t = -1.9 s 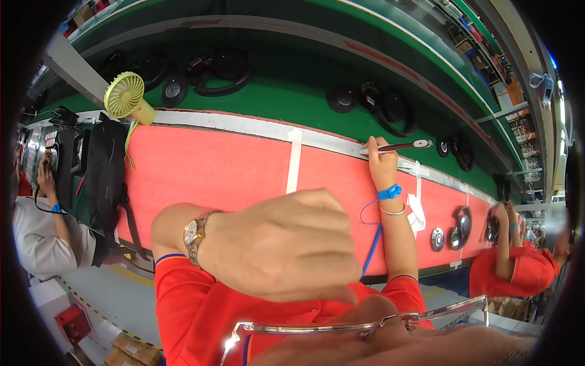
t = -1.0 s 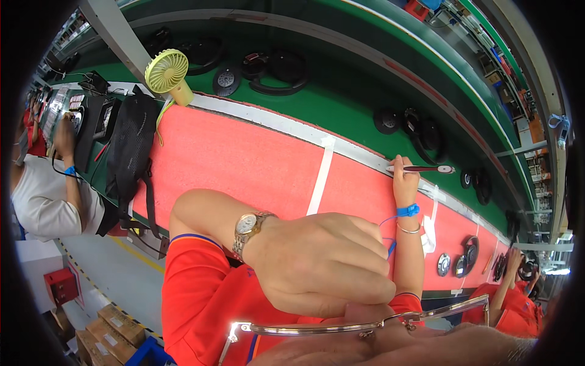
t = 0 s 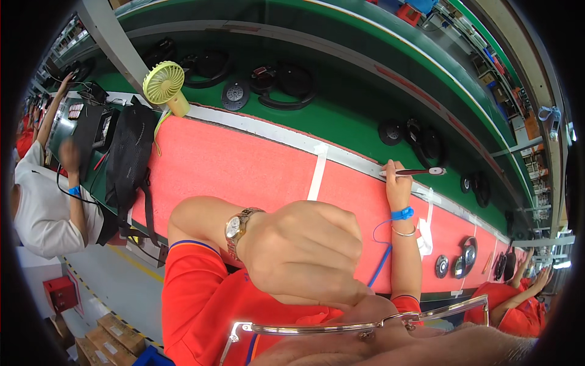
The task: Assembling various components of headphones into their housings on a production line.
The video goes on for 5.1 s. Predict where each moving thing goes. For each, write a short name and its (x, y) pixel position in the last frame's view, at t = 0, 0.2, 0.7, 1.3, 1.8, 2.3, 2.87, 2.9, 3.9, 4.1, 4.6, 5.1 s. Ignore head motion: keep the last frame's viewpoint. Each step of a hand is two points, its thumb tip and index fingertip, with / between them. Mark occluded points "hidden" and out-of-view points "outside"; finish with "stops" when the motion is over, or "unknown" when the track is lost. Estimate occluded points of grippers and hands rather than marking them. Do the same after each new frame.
maroon and white toothbrush: (413, 172) (419, 174) (419, 179) (409, 159) (376, 133) (361, 110) (354, 189) (354, 186) (358, 185) (361, 185) (355, 194) (382, 188)
black headphones with open earcup: (283, 85) (283, 85) (283, 85) (339, 118) (358, 182) (351, 163) (350, 154) (350, 154) (353, 154) (352, 156) (354, 159) (351, 162)
round black speaker plate: (236, 94) (236, 94) (236, 94) (266, 154) (285, 190) (284, 178) (281, 169) (282, 169) (283, 170) (283, 172) stops
left hand: (352, 295)/(360, 286) (366, 290)/(379, 281) (307, 90)/(290, 64) (323, 123)/(304, 81) (325, 226)/(325, 178) (315, 218)/(325, 177) (313, 206)/(321, 181) (313, 208)/(321, 183) (315, 209)/(325, 187) (314, 211)/(326, 189) (316, 212)/(327, 190) (314, 209)/(322, 191)
right hand: (391, 162)/(385, 169) (398, 164)/(393, 171) (399, 169)/(393, 177) (388, 161)/(377, 161) (368, 148)/(364, 142) (387, 131)/(379, 120) (377, 204)/(369, 189) (377, 203)/(370, 189) (366, 212)/(359, 191) (369, 209)/(364, 188) (366, 213)/(361, 193) (386, 208)/(387, 190)

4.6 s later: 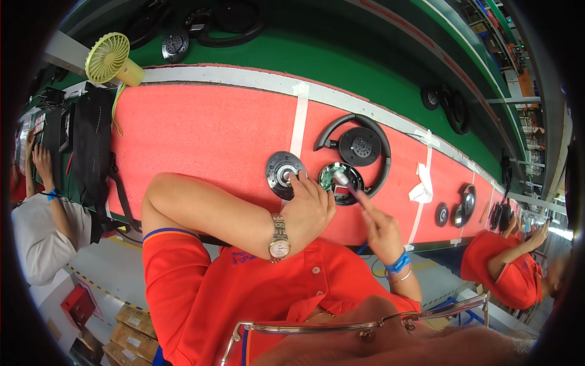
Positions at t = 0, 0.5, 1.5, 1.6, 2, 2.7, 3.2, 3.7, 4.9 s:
maroon and white toothbrush: (356, 194) (382, 187) (437, 135) (420, 130) (427, 119) (424, 133) (396, 127) (383, 137) (347, 207)
black headphones with open earcup: (355, 158) (351, 162) (394, 118) (382, 120) (390, 103) (410, 124) stops
round black speaker plate: (286, 175) (283, 176) (340, 108) (335, 103) (326, 102) (369, 104) stops
black headphones with open earcup: (226, 23) (226, 23) (226, 23) (226, 23) (226, 23) (226, 23) (288, 66) (355, 112) (343, 180)
round black speaker plate: (175, 47) (175, 47) (175, 47) (175, 47) (175, 47) (175, 47) hidden hidden (293, 226)
left hand: (316, 212)/(328, 189) (314, 209)/(322, 191) (331, 120)/(328, 110) (330, 111)/(328, 99) (322, 107)/(323, 84) (270, 82)/(265, 53) (263, 72)/(273, 61) (343, 123)/(353, 118) (327, 242)/(328, 230)
right hand: (366, 212)/(361, 193) (386, 207)/(387, 190) (399, 151)/(413, 138) (389, 147)/(402, 141) (401, 128)/(409, 133) (412, 130)/(414, 122) (382, 131)/(378, 125) (387, 137)/(372, 135) (366, 224)/(357, 207)

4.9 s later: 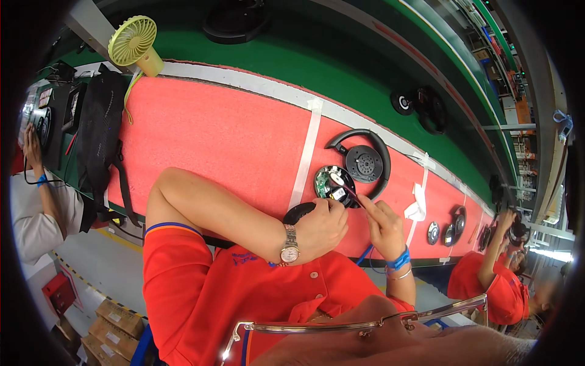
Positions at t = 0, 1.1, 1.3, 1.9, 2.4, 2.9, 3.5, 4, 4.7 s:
maroon and white toothbrush: (353, 194) (354, 194) (360, 199) (386, 147) (386, 143) (441, 138) (429, 122) (426, 125) (384, 106)
black headphones with open earcup: (355, 168) (354, 169) (354, 169) (351, 170) (351, 170) (379, 130) (388, 89) (413, 102) (413, 102)
round black speaker plate: (299, 214) (299, 214) (298, 214) (297, 212) (296, 199) (302, 160) (330, 80) (375, 92) (375, 92)
black headphones with open earcup: (236, 20) (236, 20) (236, 20) (236, 20) (236, 20) (236, 20) (236, 20) (297, 31) (320, 80)
left hand: (331, 229)/(332, 217) (329, 230)/(329, 218) (329, 230)/(329, 217) (325, 229)/(328, 215) (324, 226)/(334, 207) (342, 166)/(349, 147) (326, 93)/(329, 74) (305, 70)/(307, 56) (358, 118)/(359, 105)
right hand: (371, 213)/(363, 194) (367, 220)/(362, 198) (376, 222)/(373, 201) (384, 170)/(393, 148) (383, 170)/(391, 148) (415, 156)/(418, 144) (414, 117)/(409, 119) (416, 120)/(418, 113) (378, 102)/(364, 108)

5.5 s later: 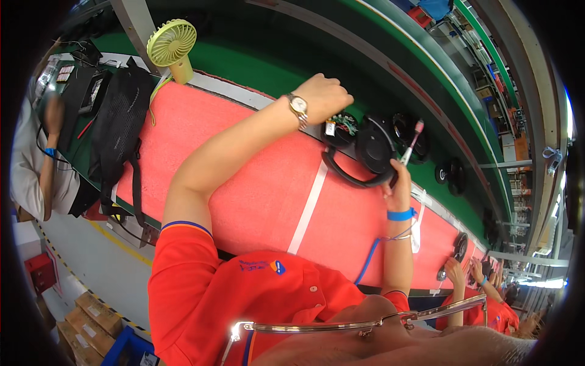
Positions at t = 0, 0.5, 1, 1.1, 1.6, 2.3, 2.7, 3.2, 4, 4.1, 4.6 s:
maroon and white toothbrush: (408, 153) (381, 167) (347, 220) (339, 226) (347, 223) (357, 223) (393, 213) (389, 180) (403, 134) (410, 131) (396, 134)
black headphones with open earcup: (361, 149) (356, 196) (357, 197) (359, 197) (358, 199) (357, 199) (358, 199) (355, 200) (364, 130) (370, 122) (368, 101)
round black speaker plate: (299, 168) (294, 232) (301, 231) (302, 231) (300, 232) (298, 232) (298, 231) (299, 230) hidden hidden hidden
left hand: (327, 106)/(334, 106) (313, 248)/(312, 243) (321, 247)/(321, 231) (322, 247)/(323, 231) (321, 249)/(327, 230) (324, 248)/(329, 229) (324, 247)/(330, 228) (326, 245)/(328, 229) (324, 99)/(334, 94) (320, 97)/(330, 92) (315, 95)/(322, 88)
right hand: (395, 159)/(389, 163) (385, 180)/(386, 168) (358, 244)/(357, 226) (356, 247)/(355, 227) (360, 244)/(361, 227) (366, 243)/(366, 228) (389, 231)/(393, 220) (383, 204)/(388, 189) (387, 152)/(391, 147) (384, 146)/(389, 143) (388, 125)/(382, 123)

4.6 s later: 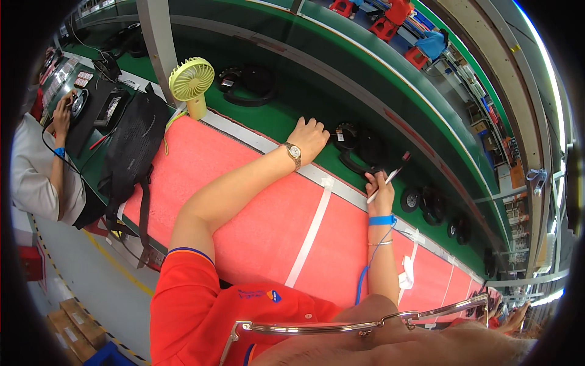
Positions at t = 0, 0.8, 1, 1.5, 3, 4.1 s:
maroon and white toothbrush: (388, 178) (366, 191) (365, 192) (357, 183) (340, 179) (342, 179)
black headphones with open earcup: (362, 148) (412, 182) stops
black headphones with open earcup: (248, 84) (248, 84) (248, 84) (248, 84) (248, 84) (323, 117)
round black speaker plate: hidden (214, 77) (214, 77) (214, 77) (236, 76) hidden
left hand: (315, 143)/(321, 136) (358, 211)/(356, 198) (369, 212)/(351, 205) (355, 198)/(341, 201) (235, 82)/(240, 69) (286, 112)/(284, 105)
right hand: (381, 170)/(376, 169) (339, 195)/(341, 187) (333, 199)/(328, 200) (315, 201)/(310, 204) (323, 189)/(317, 188) (326, 187)/(319, 186)

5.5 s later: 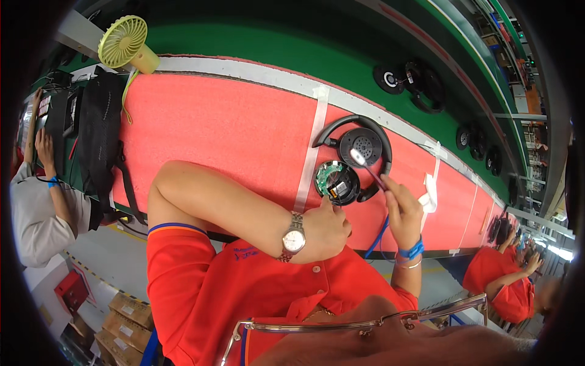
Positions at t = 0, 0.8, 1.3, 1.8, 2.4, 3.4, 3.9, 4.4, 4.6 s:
maroon and white toothbrush: (373, 175) (347, 194) (359, 188) (406, 146) (395, 123) (396, 77) (412, 94) stops
black headphones with open earcup: (354, 159) (354, 158) (354, 158) (354, 158) (356, 159) (352, 68) (372, 66) (375, 57) (375, 57)
round black speaker plate: hidden hidden hidden hidden hidden (284, 40) (302, 42) (314, 46) (322, 47)
left hand: (322, 247)/(328, 232) (328, 237)/(328, 228) (327, 238)/(330, 228) (326, 236)/(330, 228) (324, 237)/(328, 227) (304, 74)/(305, 55) (320, 78)/(316, 58) (318, 79)/(326, 60) (327, 81)/(334, 68)
right hand: (390, 191)/(387, 176) (368, 216)/(360, 196) (373, 213)/(368, 195) (399, 167)/(408, 154) (389, 158)/(385, 145) (376, 101)/(382, 93) (405, 87)/(397, 84) (409, 91)/(407, 82) (399, 91)/(387, 89)

